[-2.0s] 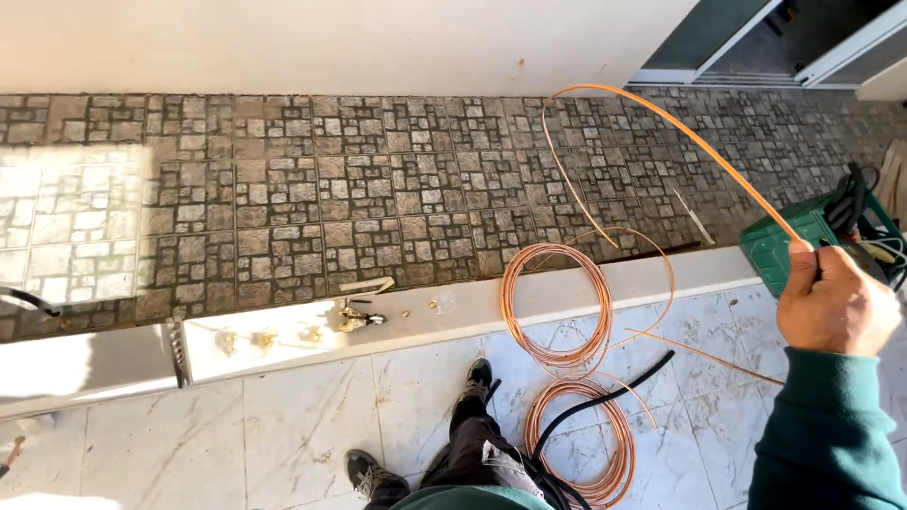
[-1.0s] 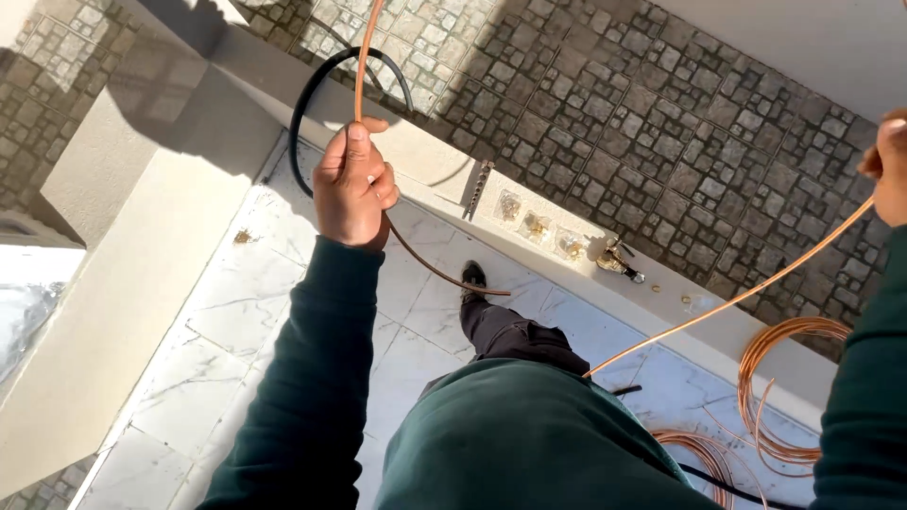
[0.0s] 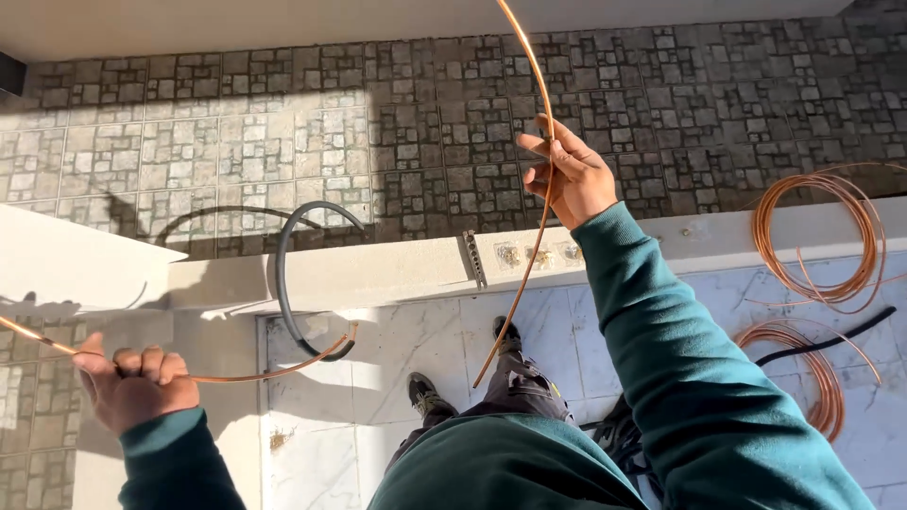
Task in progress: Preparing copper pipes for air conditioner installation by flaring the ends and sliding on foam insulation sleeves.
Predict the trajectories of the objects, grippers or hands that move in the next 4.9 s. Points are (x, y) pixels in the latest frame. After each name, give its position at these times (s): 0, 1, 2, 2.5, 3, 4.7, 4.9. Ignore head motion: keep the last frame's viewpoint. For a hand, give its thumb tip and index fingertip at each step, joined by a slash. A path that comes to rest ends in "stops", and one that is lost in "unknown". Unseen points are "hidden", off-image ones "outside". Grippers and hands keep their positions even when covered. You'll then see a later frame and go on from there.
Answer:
curved bare copper pipe: (516, 28) outside (436, 212) (464, 317) (462, 259) (628, 247) (514, 4)
foam-insulated copper pipe with flare nuts: (288, 229) (288, 229) (288, 229) (288, 229) (249, 216) outside outside
left hand: (73, 359)/(100, 341) (217, 335)/(245, 326) (312, 343)/(315, 341) (335, 318)/(329, 323) (245, 298)/(242, 309) unknown
right hand: (560, 139)/(541, 116) (645, 166)/(625, 161) unknown

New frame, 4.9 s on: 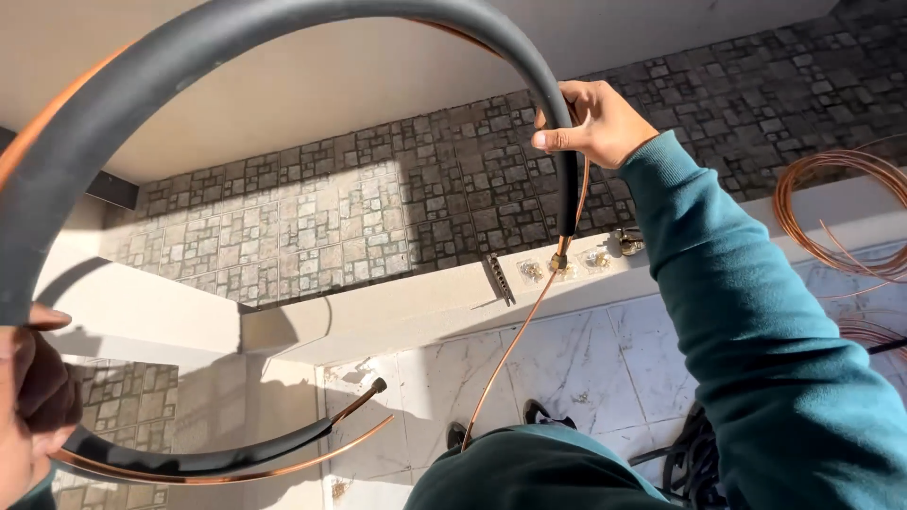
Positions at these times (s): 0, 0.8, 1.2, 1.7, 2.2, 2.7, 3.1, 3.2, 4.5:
curved bare copper pipe: (439, 27) (563, 258) (578, 230) (119, 325) (174, 281) (374, 184) (371, 152) (418, 130) (487, 133)
foam-insulated copper pipe with flare nuts: (234, 25) (44, 108) (55, 129) (133, 182) (197, 230) (315, 204) (277, 185) (228, 190) (170, 267)
left hand: (24, 335)/(70, 345) (13, 375)/(77, 385) (57, 349)/(116, 349) (210, 414)/(228, 374) (295, 351)/(263, 341) (379, 411)/(338, 397) (314, 377)/(315, 375) (295, 367)/(290, 366) (245, 369)/(229, 354)
right hand: (534, 138)/(539, 117) (561, 77)/(560, 58) (537, 76)/(548, 88) (558, 81)/(566, 93) (525, 110)/(538, 123) (543, 204)/(548, 215) (548, 188)/(544, 198) (544, 189)/(536, 197) (577, 193)/(566, 205)

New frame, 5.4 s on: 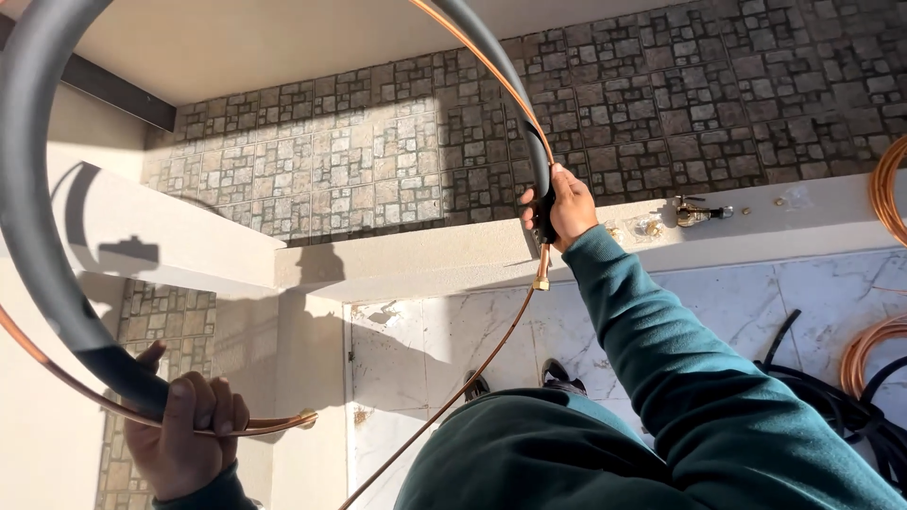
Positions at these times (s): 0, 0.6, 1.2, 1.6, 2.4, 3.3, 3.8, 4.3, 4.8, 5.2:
curved bare copper pipe: (432, 14) outside outside (499, 22) (521, 29) (557, 58) (700, 34) (656, 144) (636, 195) (626, 220)
foam-insulated copper pipe with flare nuts: (57, 21) (249, 5) (243, 4) (142, 128) (88, 68) (139, 40) (140, 4) (280, 150) (288, 135) (241, 86)
left hand: (184, 384)/(160, 337) (220, 358)/(202, 332) (226, 341)/(225, 335) (207, 342)/(218, 330) (134, 369)/(189, 363) (144, 369)/(207, 366) (137, 378)/(219, 358) (301, 289)/(296, 276) (271, 260)/(281, 261) (273, 169)/(279, 174)
right hand: (560, 166)/(541, 171) (596, 157)/(576, 172) (633, 153)/(614, 169) (653, 152)/(630, 173) (630, 158)/(598, 165) (643, 181)/(619, 192) (748, 208)/(721, 242) unknown

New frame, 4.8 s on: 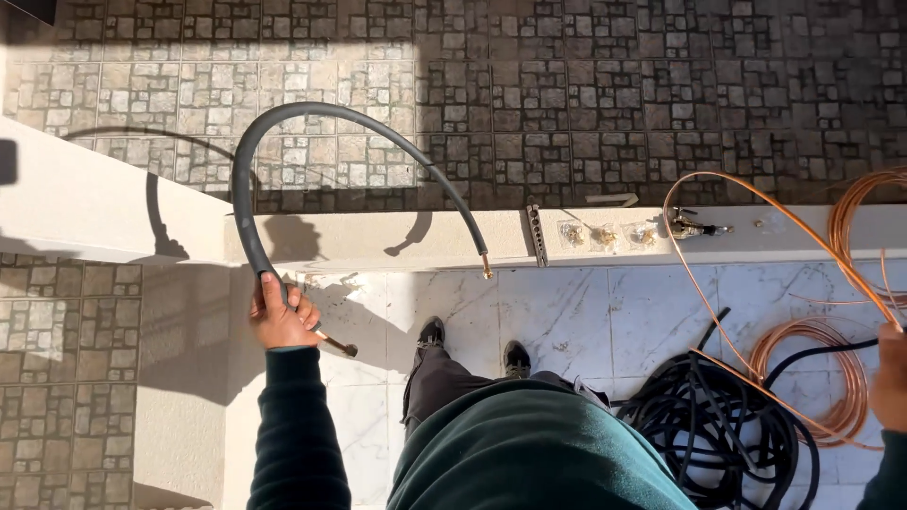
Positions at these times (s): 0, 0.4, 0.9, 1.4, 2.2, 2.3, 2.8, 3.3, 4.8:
curved bare copper pipe: (680, 235) (646, 246) (605, 291) (615, 296) (604, 322) (617, 330) (700, 396) outside outside
foam-insulated copper pipe with flare nuts: (291, 109) outside (278, 19) (285, 96) (427, 239) stops
left hand: (265, 275)/(276, 274) (268, 154)/(275, 160) (358, 188)/(350, 199) (378, 277)/(367, 283) (384, 340)/(386, 350) (385, 336)/(382, 347) (582, 348)/(584, 298) (751, 262)/(729, 282) (809, 218)/(795, 250)

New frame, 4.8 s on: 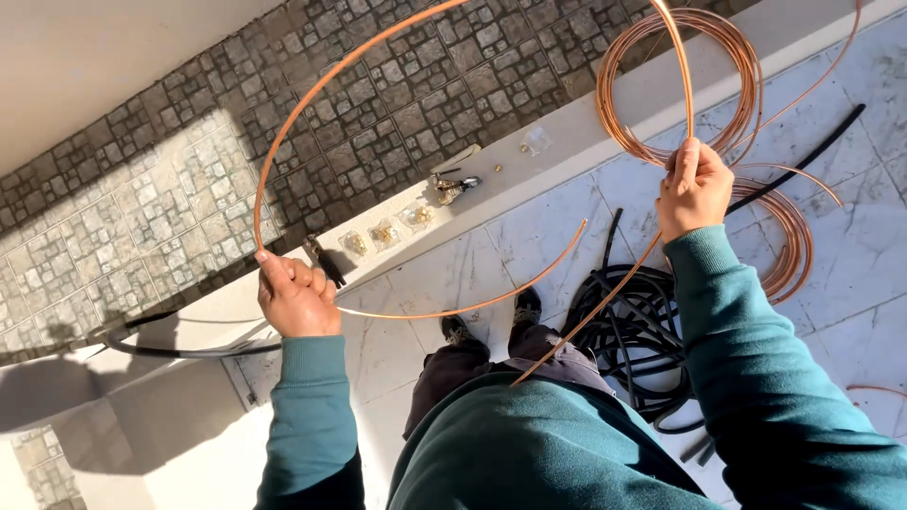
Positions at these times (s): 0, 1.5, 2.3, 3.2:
curved bare copper pipe: (432, 10) (398, 416) (402, 439) (423, 269)
left hand: (256, 251)/(289, 273) (374, 428)/(338, 433) (347, 458)/(305, 469) (275, 365)/(275, 376)
right hand: (694, 135)/(674, 170) (480, 407)/(495, 397) (486, 429)/(501, 421) (621, 230)/(635, 238)

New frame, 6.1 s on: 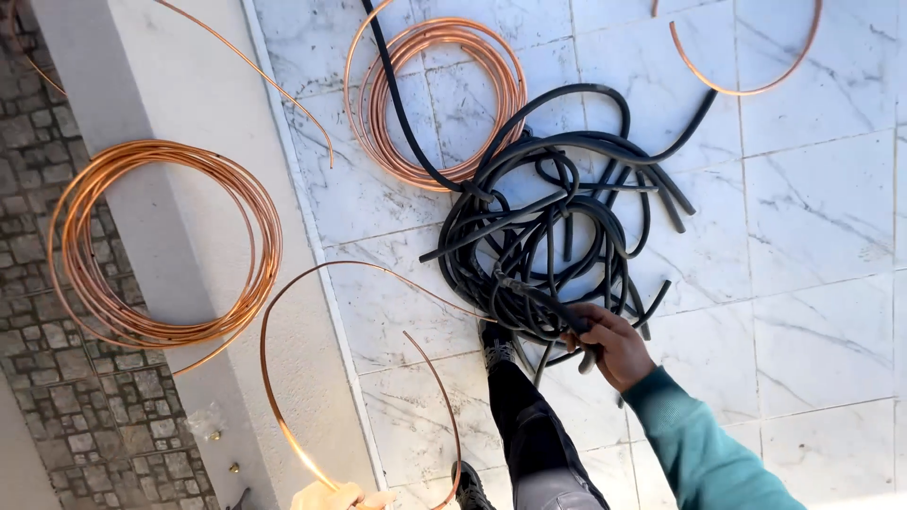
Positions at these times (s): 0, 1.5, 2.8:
dark foam insulation sleeve: (546, 303) outside outside
right hand: (586, 341)/(568, 318) outside outside

